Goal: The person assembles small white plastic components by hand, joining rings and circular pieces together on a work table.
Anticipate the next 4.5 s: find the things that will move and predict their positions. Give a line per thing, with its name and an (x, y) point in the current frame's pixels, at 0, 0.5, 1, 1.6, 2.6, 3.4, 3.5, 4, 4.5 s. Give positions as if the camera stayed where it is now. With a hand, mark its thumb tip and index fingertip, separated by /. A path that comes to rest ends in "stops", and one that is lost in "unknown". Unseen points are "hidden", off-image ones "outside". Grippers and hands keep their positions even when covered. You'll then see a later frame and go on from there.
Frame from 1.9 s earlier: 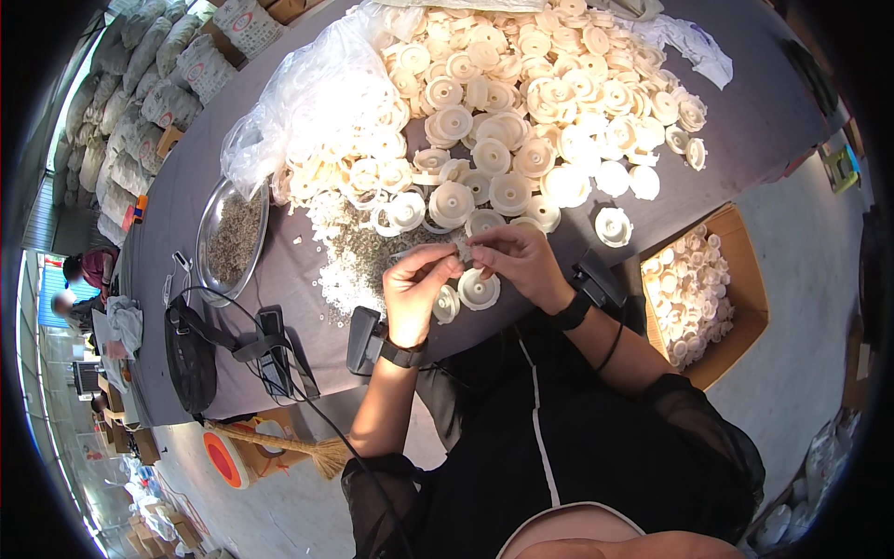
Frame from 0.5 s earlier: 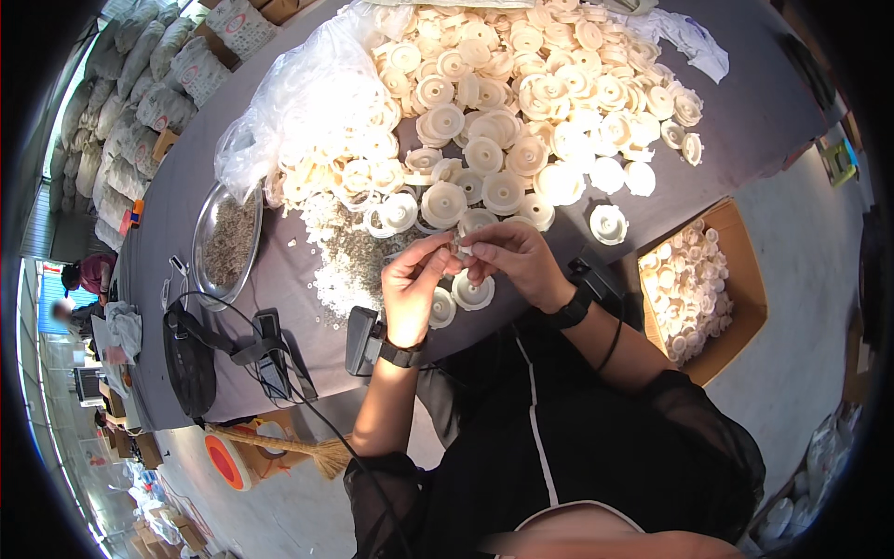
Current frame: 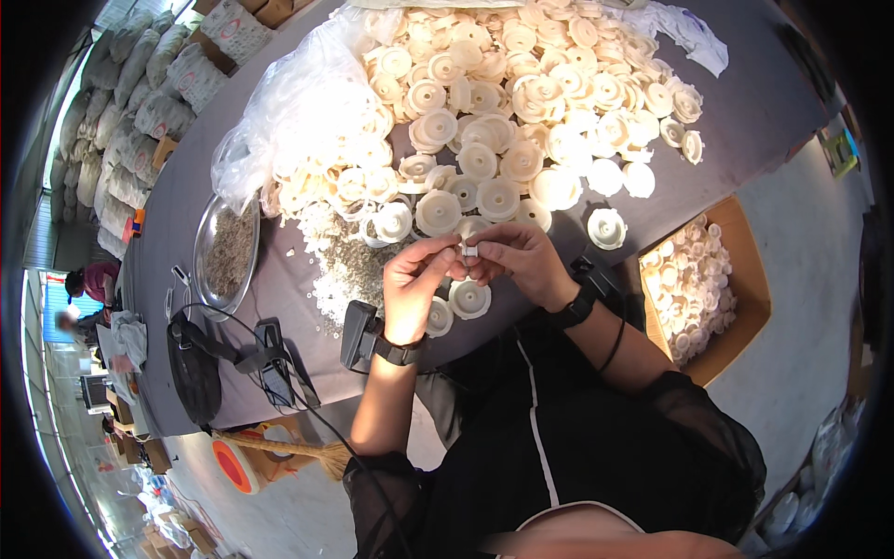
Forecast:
white plastic wheel disc: (416, 172) (416, 172) (416, 172) (414, 165) (459, 278) (479, 262) (477, 266) (455, 332) (461, 341)
small white plastic insert: (469, 252) (470, 252) (486, 241) (503, 221) hidden hidden hidden hidden hidden
left hand: (449, 256)/(455, 240) (451, 259)/(454, 239) (431, 202)/(436, 190) (412, 166)/(402, 151) (450, 302)/(441, 277) (304, 285)/(300, 277) (307, 293)/(302, 287) (428, 322)/(427, 310) (438, 335)/(441, 324)
right hand: (483, 247)/(470, 241) (484, 249)/(476, 245) (495, 241)/(487, 231) (512, 229)/(502, 212) (465, 297)/(461, 254) (482, 263)/(464, 245) (479, 267)/(464, 249) (462, 335)/(452, 322) (470, 337)/(459, 328)

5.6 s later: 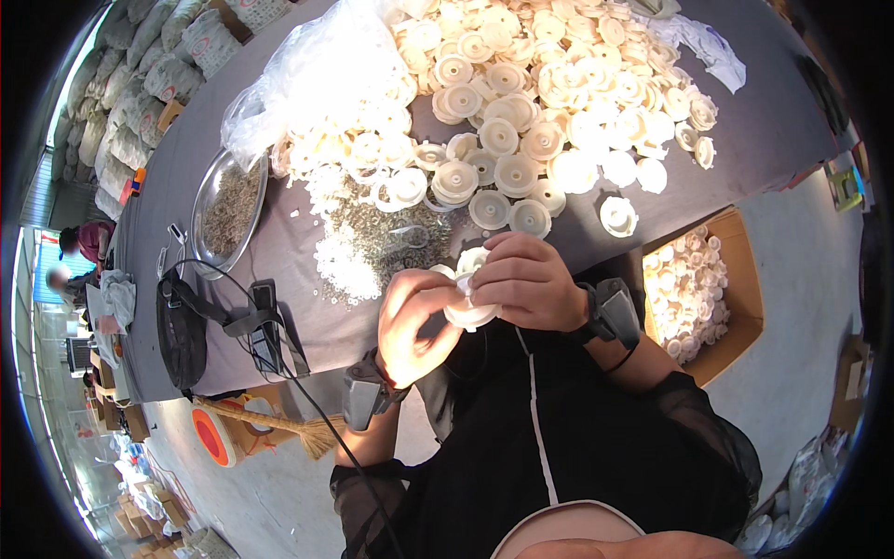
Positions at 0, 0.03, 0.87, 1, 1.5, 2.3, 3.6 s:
white plastic wheel disc: (472, 306) (471, 306) (465, 230) stops
left hand: (462, 319)/(456, 296) (461, 317)/(455, 296) (353, 239)/(350, 226) (321, 246)/(318, 233) (316, 225)/(312, 220) (322, 205)/(317, 199) (339, 229)/(335, 223)
right hand: (490, 303)/(479, 294) (489, 303)/(479, 295) (499, 242)/(497, 219) (500, 241)/(498, 219) (501, 238)/(497, 228) (498, 244)/(495, 229) (491, 246)/(479, 235)

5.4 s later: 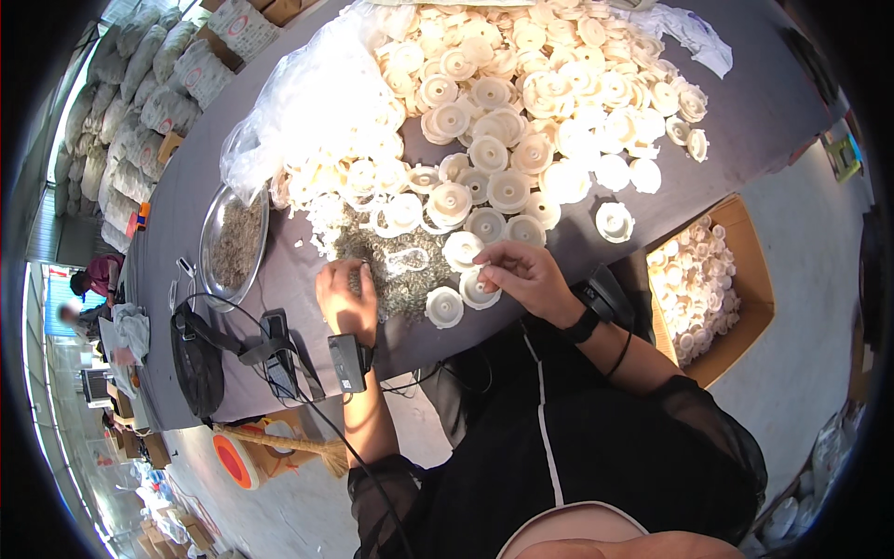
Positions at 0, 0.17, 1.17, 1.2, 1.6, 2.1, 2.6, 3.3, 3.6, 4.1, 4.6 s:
white plastic wheel disc: (454, 168) (454, 168) (454, 168) (454, 168) (453, 170) (454, 221) (468, 249) (495, 250) (485, 260) (457, 322) (466, 330)
small white plastic insert: hidden hidden (471, 261) (472, 256) (500, 231) (470, 238) hidden hidden hidden hidden hidden
left hand: (365, 269)/(358, 262) (371, 268)/(367, 263) (465, 267)/(451, 220) (468, 265)/(454, 217) (449, 174)/(446, 157) (455, 241)/(444, 222) (460, 268)/(449, 246) (351, 278)/(351, 271) (327, 290)/(323, 289) (435, 306)/(430, 296) (446, 318)/(449, 310)
right hand: (488, 272)/(477, 263) (485, 270)/(472, 260) (481, 263)/(470, 248) (482, 262)/(472, 246) (507, 238)/(498, 223) (479, 249)/(469, 231) (480, 262)/(485, 221) (497, 252)/(485, 231) (486, 263)/(481, 240) (470, 318)/(462, 310) (478, 323)/(470, 317)

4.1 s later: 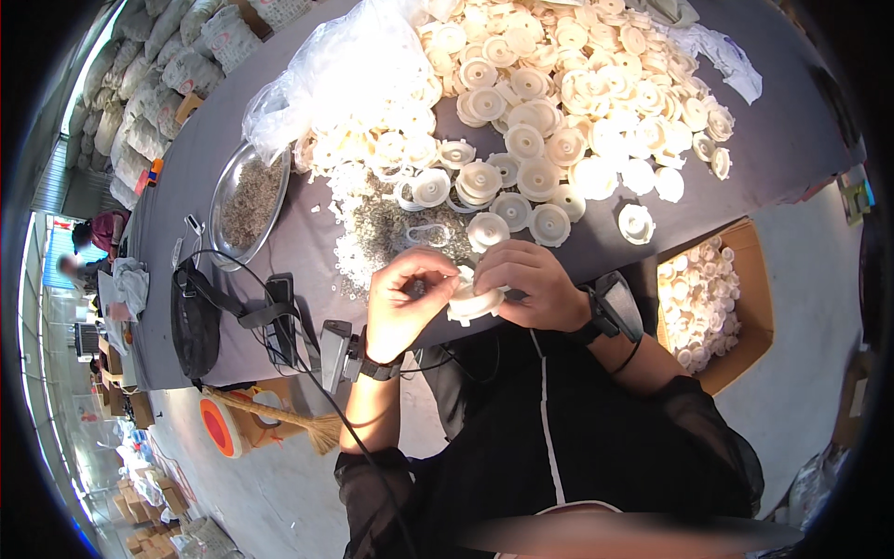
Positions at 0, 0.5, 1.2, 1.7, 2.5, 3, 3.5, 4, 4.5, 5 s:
white plastic wheel disc: (475, 302) (484, 311) (487, 309) (490, 307) (488, 230) stops
small white plastic insert: hidden hidden hidden hidden hidden hidden (496, 241) (516, 221) (480, 242) (543, 204)
left hand: (455, 284)/(452, 273) (465, 296)/(469, 288) (483, 336)/(468, 305) (493, 336)/(479, 297) (332, 225)/(326, 215) (337, 231)/(334, 222) (476, 250)/(477, 224) (430, 223)/(422, 212) (465, 252)/(465, 232) (501, 166)/(496, 147)
right hand: (489, 300)/(484, 289) (496, 305)/(491, 297) (499, 307)/(496, 291) (505, 306)/(501, 291) (500, 261)/(494, 244) (503, 259)/(497, 250) (508, 248)/(494, 239) (521, 225)/(513, 213) (496, 239)/(481, 233) (547, 216)/(543, 206)

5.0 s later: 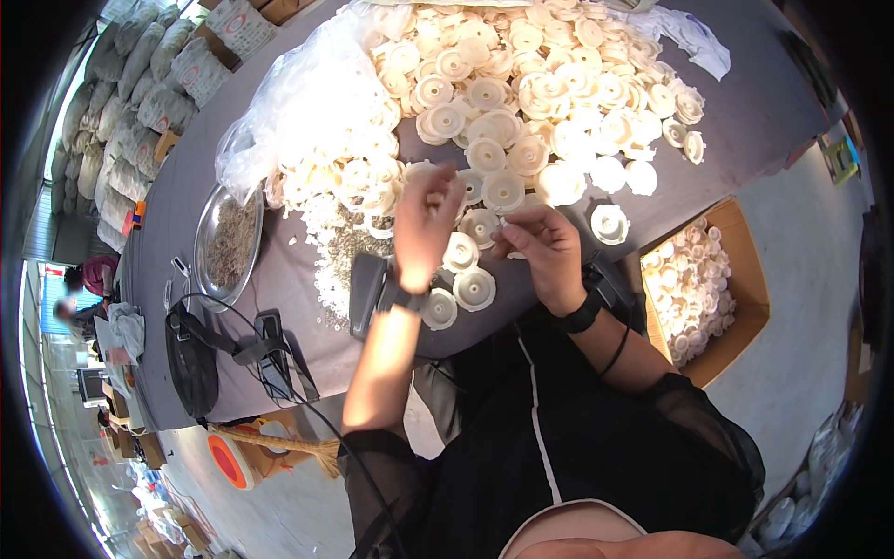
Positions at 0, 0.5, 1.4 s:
white plastic wheel disc: hidden (415, 140) (457, 251)
small white plastic insert: (503, 222) (517, 217) (468, 258)
left hand: (458, 187)/(452, 168) (429, 151)/(417, 140) (450, 279)/(435, 276)
right hand: (508, 233)/(503, 224) (526, 227)/(518, 211) (474, 273)/(472, 252)

